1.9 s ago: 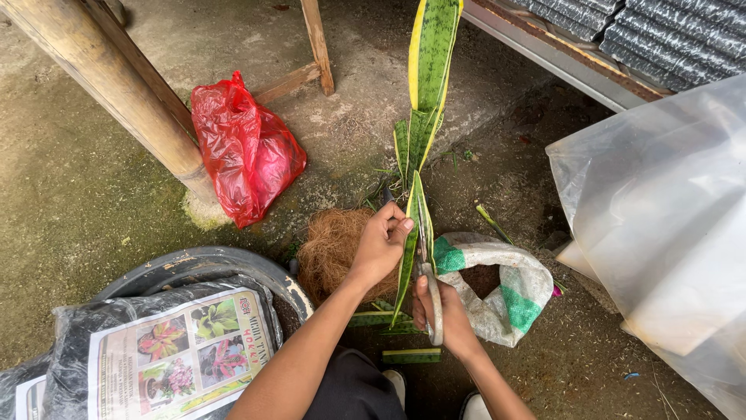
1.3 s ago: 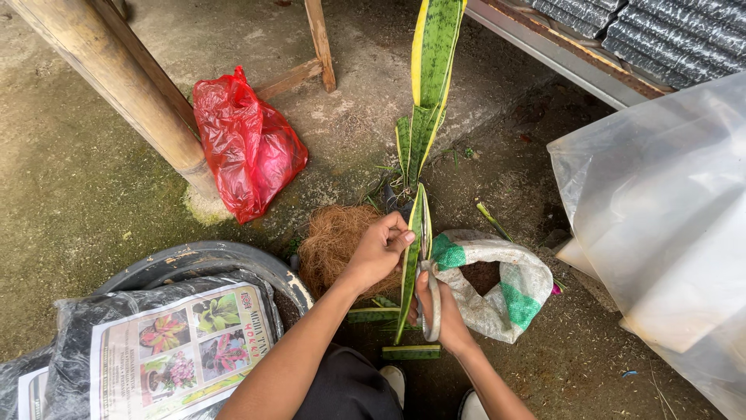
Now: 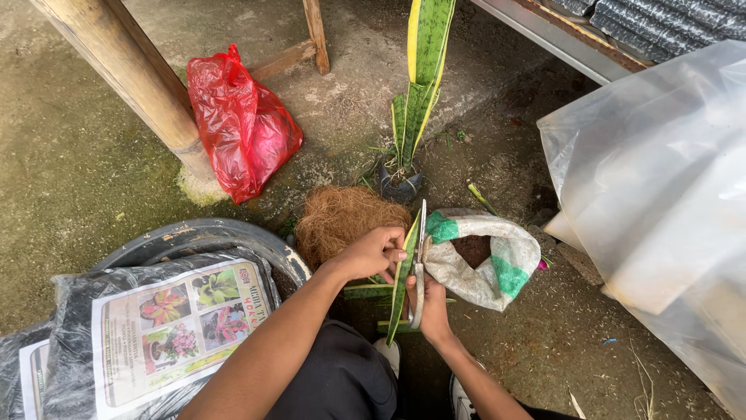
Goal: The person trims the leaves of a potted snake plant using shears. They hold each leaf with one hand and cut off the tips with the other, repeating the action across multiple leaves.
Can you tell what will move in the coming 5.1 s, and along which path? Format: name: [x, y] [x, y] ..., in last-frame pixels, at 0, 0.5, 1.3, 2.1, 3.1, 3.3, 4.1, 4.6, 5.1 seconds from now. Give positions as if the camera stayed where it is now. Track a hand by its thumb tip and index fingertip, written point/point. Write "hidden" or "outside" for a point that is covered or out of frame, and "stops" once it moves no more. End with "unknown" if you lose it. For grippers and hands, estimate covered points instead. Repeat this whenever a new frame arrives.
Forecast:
metal shears: [418, 266] [442, 251] [433, 247] [428, 235] [490, 188] [499, 152] [483, 81] [473, 83] [477, 72]
broad pointed yellow-edged leaf tip: [430, 23] [430, 23] [430, 23] [430, 23] outside outside outside outside outside
left hand: [405, 253]/[397, 255] [407, 241]/[405, 241] [402, 276]/[397, 279] [414, 290]/[404, 271] [455, 3]/outside [457, 10]/outside [434, 19]/outside [436, 17]/outside [437, 6]/outside
right hand: [411, 274]/[405, 291] [413, 276]/[419, 270] [419, 260]/[421, 264] [419, 253]/[424, 253] [485, 203]/[505, 214] [494, 172]/[511, 178] [480, 121]/[507, 72] [484, 123]/[495, 73] [487, 114]/[497, 65]

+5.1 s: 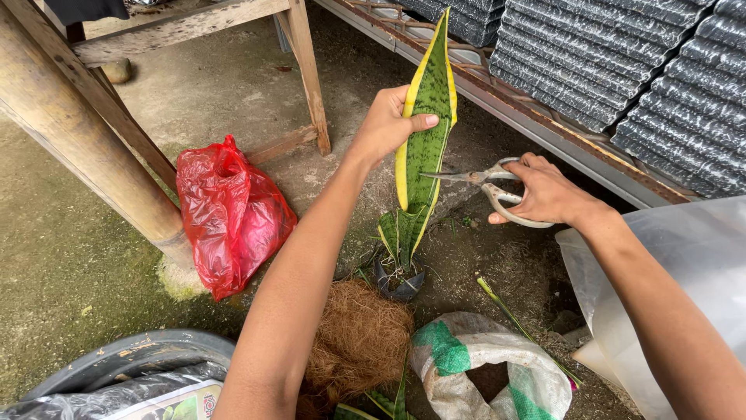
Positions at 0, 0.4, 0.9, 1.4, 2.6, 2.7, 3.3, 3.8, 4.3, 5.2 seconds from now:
metal shears: [481, 178] [479, 179] [478, 184] [473, 181] [475, 189] [472, 188] [475, 178] [466, 177] [459, 177] [499, 248]
broad pointed yellow-edged leaf tip: [430, 105] [430, 107] [426, 109] [433, 112] [435, 109] [434, 113] [432, 107] [434, 107] [441, 106] [419, 144]
left hand: [437, 120]/[441, 105] [437, 125]/[442, 109] [433, 126]/[439, 111] [440, 128]/[445, 112] [442, 127]/[446, 111] [441, 128]/[444, 112] [439, 120]/[441, 105] [443, 122]/[445, 105] [448, 123]/[450, 107] [430, 157]/[425, 135]
right hand: [494, 226]/[503, 171] [495, 224]/[498, 164] [489, 216]/[502, 183] [475, 215]/[498, 177] [475, 211]/[510, 198] [476, 212]/[514, 199] [475, 216]/[503, 160] [471, 211]/[494, 175] [455, 215]/[482, 168] [485, 270]/[525, 267]

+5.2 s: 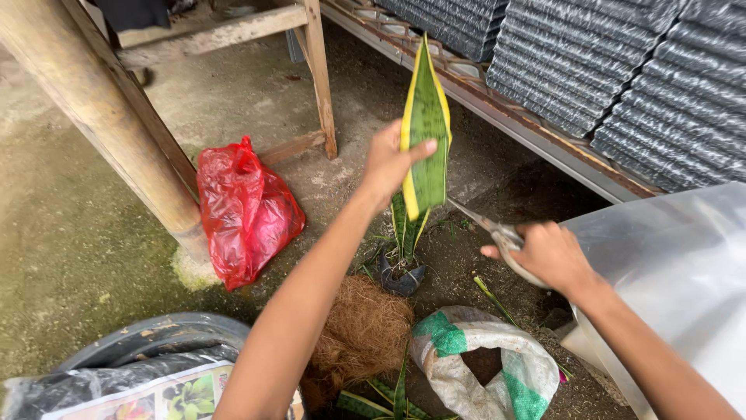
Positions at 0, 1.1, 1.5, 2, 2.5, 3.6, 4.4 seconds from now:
metal shears: [495, 231] [559, 340] [563, 361] outside [461, 402] [431, 390] [429, 391]
broad pointed yellow-edged leaf tip: [425, 134] [457, 327] [428, 296] [401, 267] [411, 274] [404, 273] [413, 283]
left hand: [435, 147]/[430, 128] [458, 362]/[442, 304] [425, 337]/[409, 287] [401, 304]/[382, 269] [403, 296]/[395, 273] [395, 292]/[389, 278] [404, 305]/[398, 288]
right hand: [483, 250]/[519, 249] [491, 360]/[513, 360] [548, 384]/[538, 410] outside outside [452, 402]/outside [443, 409]/outside

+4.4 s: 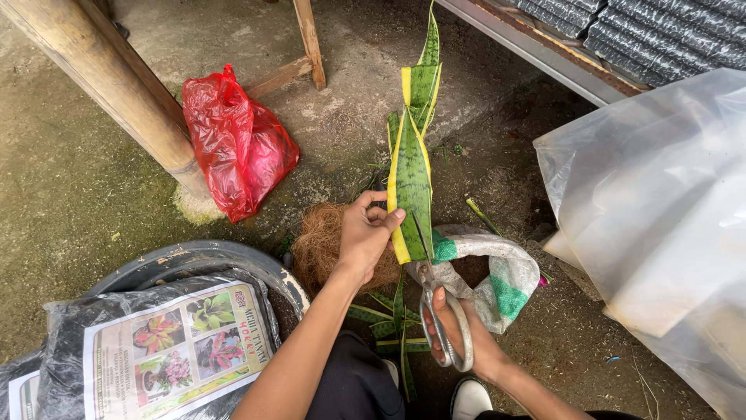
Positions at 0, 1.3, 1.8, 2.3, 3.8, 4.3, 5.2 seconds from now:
metal shears: [428, 282] [447, 275] [435, 285] [437, 270] [445, 270] [445, 287] [484, 263]
broad pointed yellow-edged leaf tip: [410, 190] [438, 222] [424, 229] [425, 246] [429, 250] [431, 266] [407, 278]
left hand: [403, 210]/[397, 198] [425, 243]/[417, 244] [413, 216]/[403, 230] [419, 226]/[413, 240] [420, 216]/[419, 232] [425, 230]/[421, 242] [410, 250]/[404, 256]
right hand: [441, 292]/[429, 324] [457, 269]/[424, 287] [454, 277]/[419, 306] [447, 262]/[434, 275] [463, 264]/[415, 271] [464, 269]/[415, 285] [477, 268]/[466, 288]

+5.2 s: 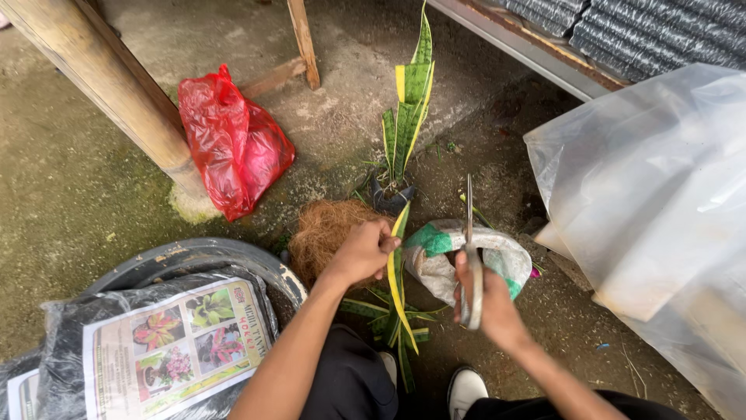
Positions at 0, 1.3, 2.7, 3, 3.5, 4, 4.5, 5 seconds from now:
metal shears: [471, 257] [476, 203] [470, 202] [463, 203] [450, 196] [420, 179] [410, 166] [410, 163]
broad pointed yellow-edged leaf tip: [396, 274] [415, 309] stops
left hand: [399, 246]/[393, 252] [381, 123]/[403, 111] [372, 124]/[374, 126] [372, 119]/[371, 119] [378, 125]/[372, 115] [366, 132]/[374, 113] [371, 131]/[380, 121] [371, 130]/[380, 120]
right hand: [464, 261]/[455, 282] [472, 218]/[486, 235] [466, 212]/[470, 241] [460, 217]/[466, 245] [447, 210]/[451, 227] [412, 205]/[446, 179] [404, 190]/[434, 160] [417, 184]/[432, 150]

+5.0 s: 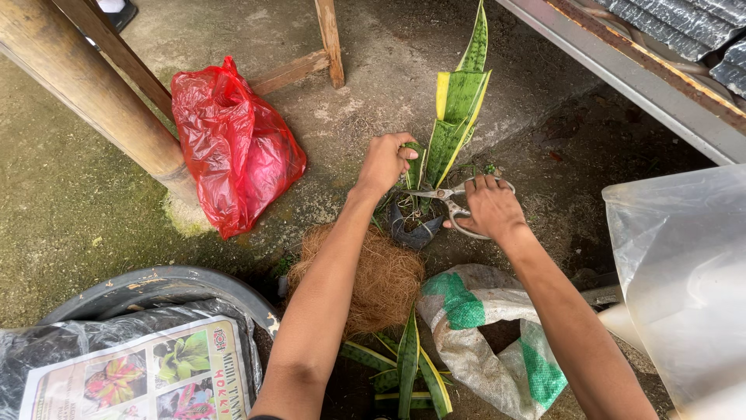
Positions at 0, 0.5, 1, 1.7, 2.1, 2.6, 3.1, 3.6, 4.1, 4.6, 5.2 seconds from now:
metal shears: [446, 196] [444, 196] [443, 204] [440, 200] [448, 200] [450, 209] [506, 260] [608, 377] [618, 391] outside [490, 418]
short blunt snake plant leaf section: [414, 167] [416, 167] [406, 165] [412, 169] [418, 166] [416, 156] [421, 172] [483, 326] [517, 335] [452, 275] [446, 285]
left hand: [403, 155]/[416, 142] [406, 154]/[417, 142] [400, 150]/[401, 136] [405, 156]/[411, 143] [406, 159]/[418, 141] [411, 145]/[415, 138] [426, 143]/[424, 131] [487, 305]/[472, 268] [526, 384]/[515, 378] [452, 325]/[451, 321] [448, 322]/[444, 331]
right hand: [453, 224]/[477, 183] [444, 226]/[474, 180] [438, 240]/[477, 194] [432, 233]/[470, 193] [456, 217]/[483, 212] [460, 228]/[483, 226] [498, 280]/[535, 278] [545, 409]/[550, 419] [537, 405]/[541, 411] outside outside

